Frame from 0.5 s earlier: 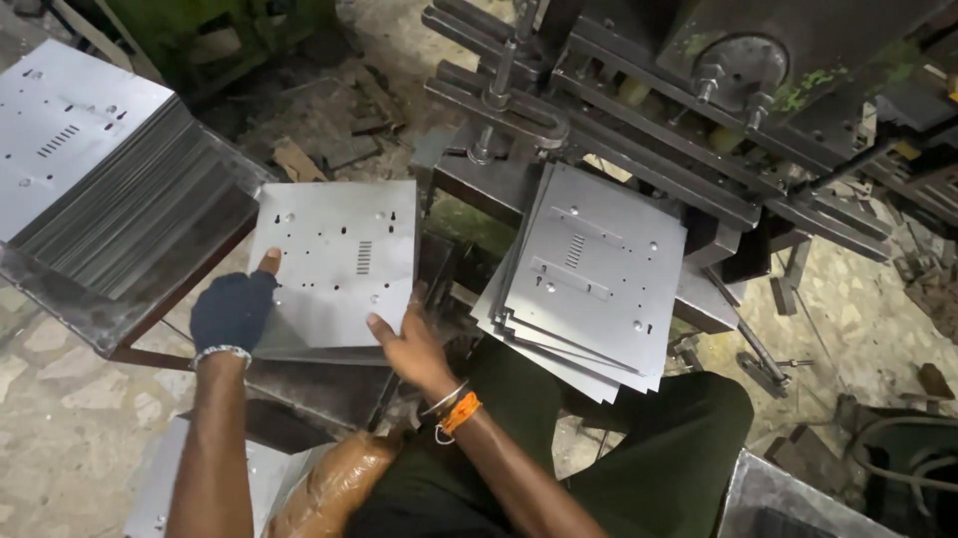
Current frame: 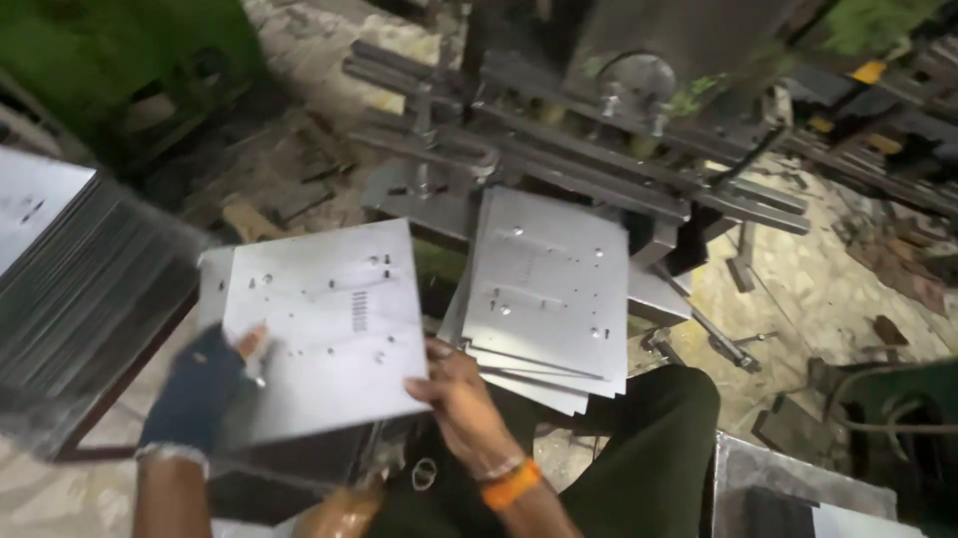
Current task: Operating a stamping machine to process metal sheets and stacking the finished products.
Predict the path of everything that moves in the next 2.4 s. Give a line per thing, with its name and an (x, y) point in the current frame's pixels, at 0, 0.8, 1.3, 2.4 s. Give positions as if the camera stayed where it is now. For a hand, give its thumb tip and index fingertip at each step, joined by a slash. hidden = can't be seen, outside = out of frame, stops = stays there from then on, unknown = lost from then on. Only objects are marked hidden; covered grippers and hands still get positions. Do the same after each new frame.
perforated square metal sheet: (325, 330) (559, 281) (571, 238) (563, 238)
left hand: (269, 317)/(236, 307) (512, 271)/(500, 254) (526, 213)/(520, 200) (516, 200)/(498, 188)
right hand: (409, 384)/(407, 343) (637, 303)/(630, 289) (637, 258)/(633, 272) (628, 246)/(626, 249)

